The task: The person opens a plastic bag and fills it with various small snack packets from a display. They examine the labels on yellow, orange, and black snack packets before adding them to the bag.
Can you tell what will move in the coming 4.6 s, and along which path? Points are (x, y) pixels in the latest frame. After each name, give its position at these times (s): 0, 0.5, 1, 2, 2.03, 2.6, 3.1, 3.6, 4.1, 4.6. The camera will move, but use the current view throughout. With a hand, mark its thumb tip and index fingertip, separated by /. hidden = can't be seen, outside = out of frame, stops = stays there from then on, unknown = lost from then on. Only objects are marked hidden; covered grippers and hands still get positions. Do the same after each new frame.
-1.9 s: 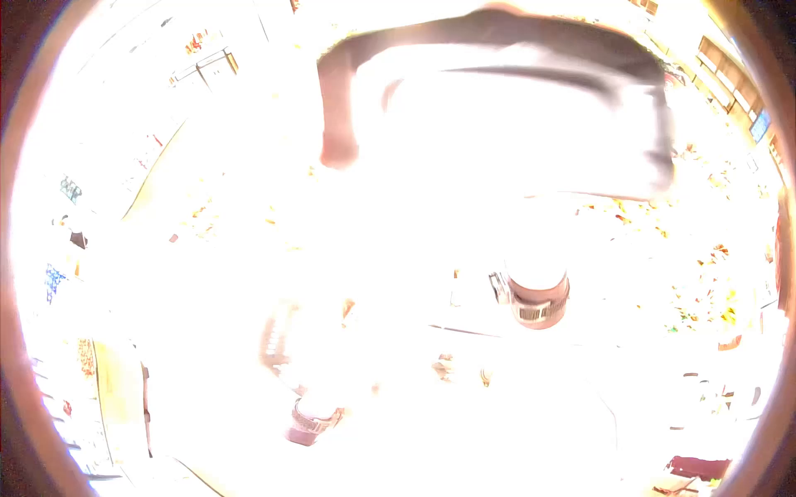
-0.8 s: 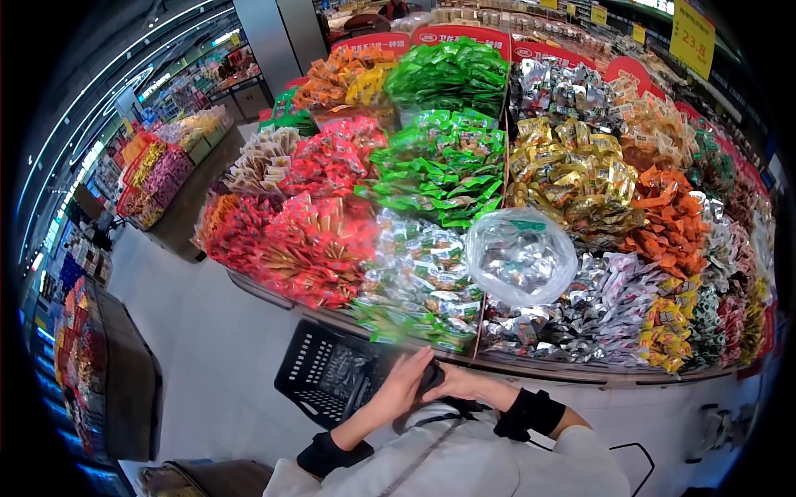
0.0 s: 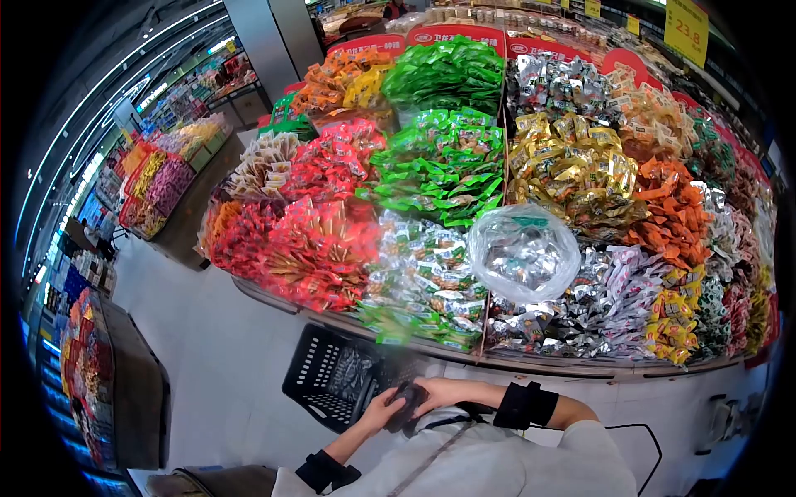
small black case: (404, 405) (377, 426) (372, 432) (382, 448) (381, 448) hidden hidden hidden hidden hidden
left hand: (403, 400)/(405, 390) (376, 418)/(377, 411) (369, 425)/(370, 421) (387, 453)/(379, 441) (387, 453)/(379, 440) (389, 433)/(383, 425) (385, 449)/(389, 433) (393, 431)/(394, 422) (397, 429)/(407, 422) (388, 427)/(397, 430)
right hand: (419, 411)/(415, 393) (399, 433)/(410, 430) (389, 445)/(393, 444) (397, 436)/(394, 435) (395, 435)/(394, 434) (387, 425)/(387, 425) (389, 424)/(388, 423) (388, 427)/(391, 426) (399, 418)/(398, 418) (386, 410)/(386, 408)

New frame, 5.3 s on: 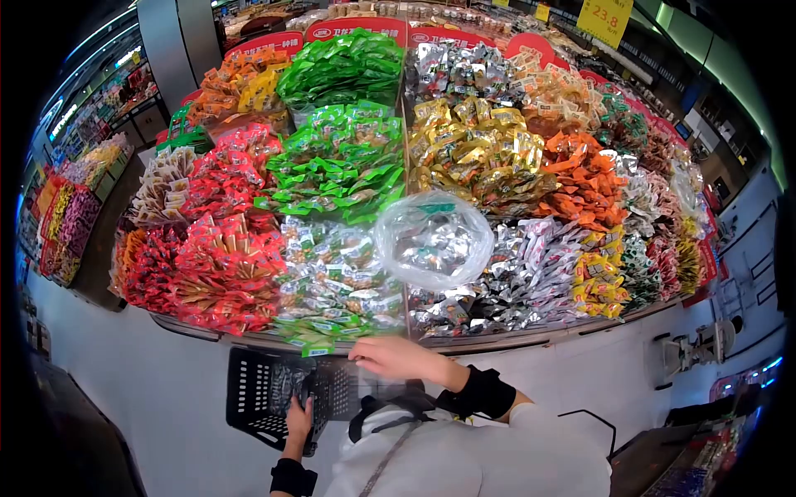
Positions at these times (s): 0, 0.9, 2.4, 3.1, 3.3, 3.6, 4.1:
clear plastic bag: (434, 240) (434, 240) (334, 199) (347, 276) (360, 281) (378, 294) (406, 321)
left hand: (310, 400)/(295, 395) (312, 383)/(304, 368) (295, 249)/(290, 238) (302, 268)/(293, 257) (309, 282)/(310, 267) (334, 296)/(326, 279) (374, 318)/(365, 306)
right hand: (362, 364)/(359, 358) (426, 352)/(421, 347) (406, 224)/(410, 206) (387, 268)/(386, 235) (395, 276)/(405, 236) (423, 293)/(401, 268) (447, 303)/(439, 261)

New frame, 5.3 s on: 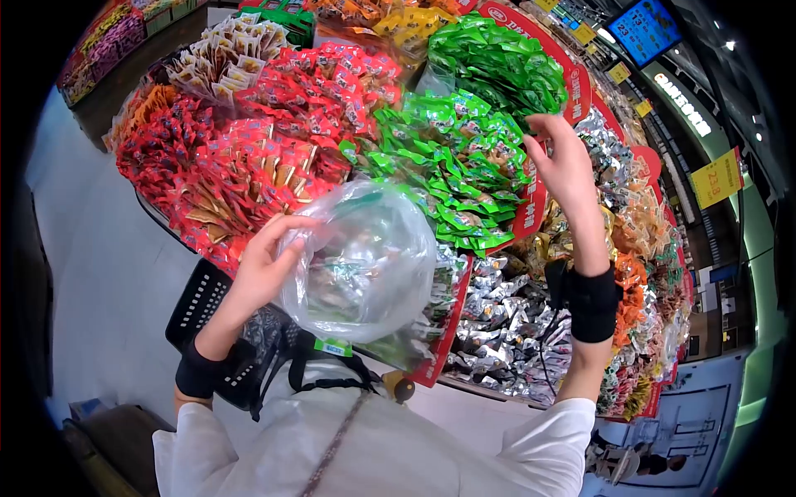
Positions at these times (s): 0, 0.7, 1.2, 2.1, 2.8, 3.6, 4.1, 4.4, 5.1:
clear plastic bag: (356, 261) (350, 261) (352, 266) (348, 265) (361, 250) (370, 252) (368, 251) (353, 254) (353, 254)
green-edged snack packet: hidden (476, 117) (455, 125) (343, 256) (368, 261) stops
green-edged snack packet: hidden hidden hidden hidden hidden (469, 189) (464, 170) (422, 223) (383, 222)
left hand: (301, 244)/(314, 225) (299, 243)/(311, 224) (305, 249)/(315, 229) (318, 257)/(331, 213) (317, 247)/(324, 201) (322, 247)/(332, 204) (323, 240)/(322, 194) (363, 274)/(373, 234) (363, 227)/(378, 213)
right hand: (529, 138)/(534, 122) (485, 108)/(485, 105) (477, 93)/(468, 104) (355, 227)/(356, 223) (387, 267)/(381, 222) (465, 192)/(468, 180) (499, 162)/(497, 163) (470, 199)/(464, 203) (450, 206)/(444, 210)

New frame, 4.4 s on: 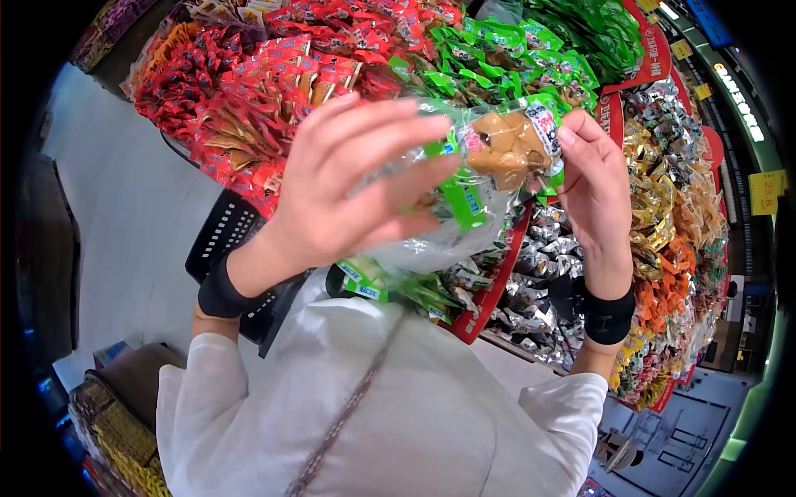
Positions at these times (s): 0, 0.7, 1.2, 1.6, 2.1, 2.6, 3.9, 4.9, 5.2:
green-edged snack packet: (500, 152) (451, 142) (486, 170) (483, 168) (487, 171) (485, 174) (467, 218) (501, 122) (498, 124)
left hand: (418, 209)/(441, 154) (424, 144)/(444, 130) (450, 194)/(476, 159) (438, 168)/(470, 147) (429, 174)/(462, 154) (432, 186)/(464, 158) (428, 129)/(431, 144) (417, 132)/(417, 138) (416, 136)/(419, 142)
right hand: (565, 129)/(555, 134) (543, 133)/(532, 137) (557, 117)/(539, 130) (544, 107)/(528, 123) (540, 106)/(525, 124) (541, 105)/(524, 119) (505, 133)/(495, 148) (569, 133)/(545, 103) (569, 132)/(535, 100)

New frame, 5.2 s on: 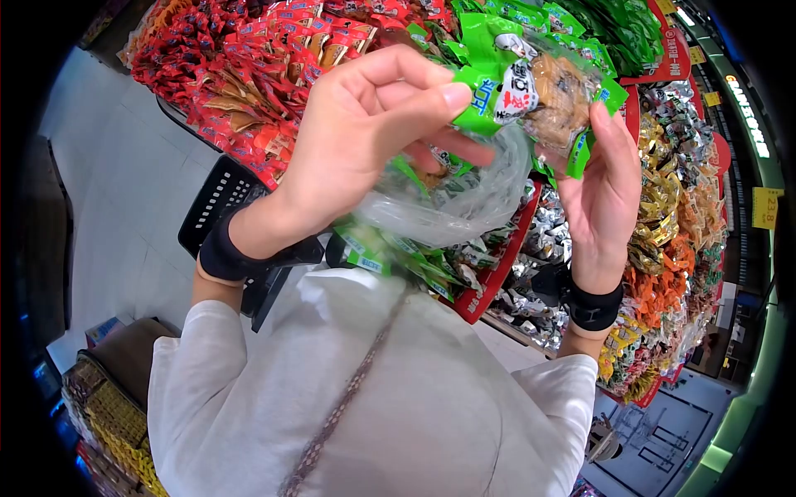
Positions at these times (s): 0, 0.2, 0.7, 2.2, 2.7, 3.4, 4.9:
clear plastic bag: (448, 178) (448, 178) (448, 178) (448, 178) (443, 168) (452, 152) (450, 160)
green-edged snack packet: (430, 173) (430, 173) (430, 173) (430, 173) (442, 172) (451, 172) (433, 183)
green-edged snack packet: (545, 96) (541, 117) (538, 68) (515, 117) (428, 150) (447, 148) (426, 163)
green-edged snack packet: hidden hidden hidden hidden hidden (572, 35) (542, 119)
left hand: (461, 94)/(460, 102) (483, 104)/(487, 90) (460, 35)/(481, 35) (472, 134)/(484, 85) (375, 125)/(370, 119) (383, 122)/(381, 70) (396, 92)/(407, 75)
right hand: (610, 115)/(578, 78) (601, 112)/(587, 88) (550, 203)/(541, 168) (544, 139)/(543, 102) (431, 160)/(423, 137) (568, 52)/(571, 36) (569, 115)/(577, 99)

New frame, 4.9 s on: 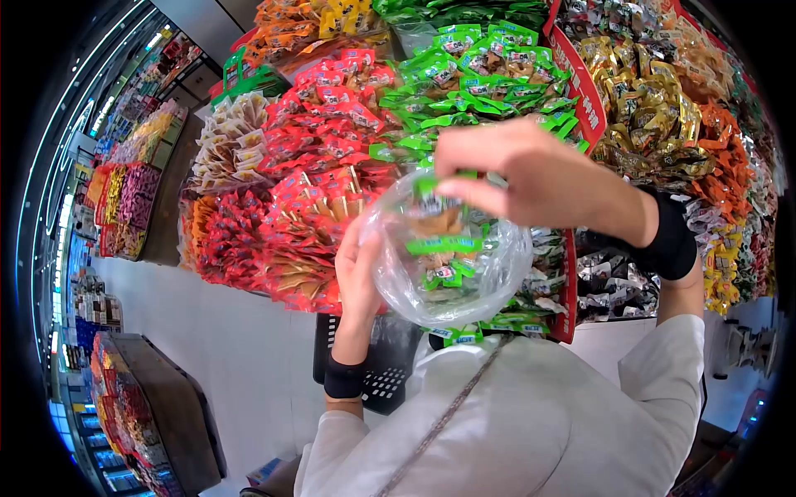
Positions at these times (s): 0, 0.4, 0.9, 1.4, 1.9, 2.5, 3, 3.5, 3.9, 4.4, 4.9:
clear plastic bag: (448, 248) (449, 246) (431, 223) (430, 239) (438, 235) (440, 244) (492, 296) (600, 343) (683, 401) (712, 392) (747, 343)
green-edged snack packet: (448, 272) (450, 279) (438, 247) (441, 255) (443, 253) (442, 260) (484, 321) (591, 360) (676, 412) (703, 404) (743, 351)
green-edged snack packet: (433, 262) (427, 271) (417, 245) (419, 251) (423, 246) (423, 253) (471, 309) (596, 353) (682, 412) hidden hidden
green-edged snack packet: (438, 219) (429, 224) (446, 220) (435, 226) (446, 227) (445, 238) (501, 299) (620, 343) (693, 403) (715, 396) (754, 341)
left hand: (377, 234)/(380, 210) (378, 232)/(375, 200) (337, 221)/(324, 191) (344, 219)/(334, 194) (369, 245)/(352, 215) (377, 256)/(377, 243) (420, 293)/(443, 263) (559, 331)/(545, 351) (677, 400)/(679, 396) (723, 384)/(715, 391) (752, 326)/(751, 324)
right hand: (456, 193)/(452, 175) (449, 265)/(422, 240) (487, 256)/(453, 200) (478, 287)/(443, 243) (508, 187)/(508, 144) (503, 211)/(500, 212) (560, 274)/(564, 283) (662, 320)/(655, 338) (719, 384)/(709, 398) (729, 388)/(725, 395) (763, 343)/(760, 353)

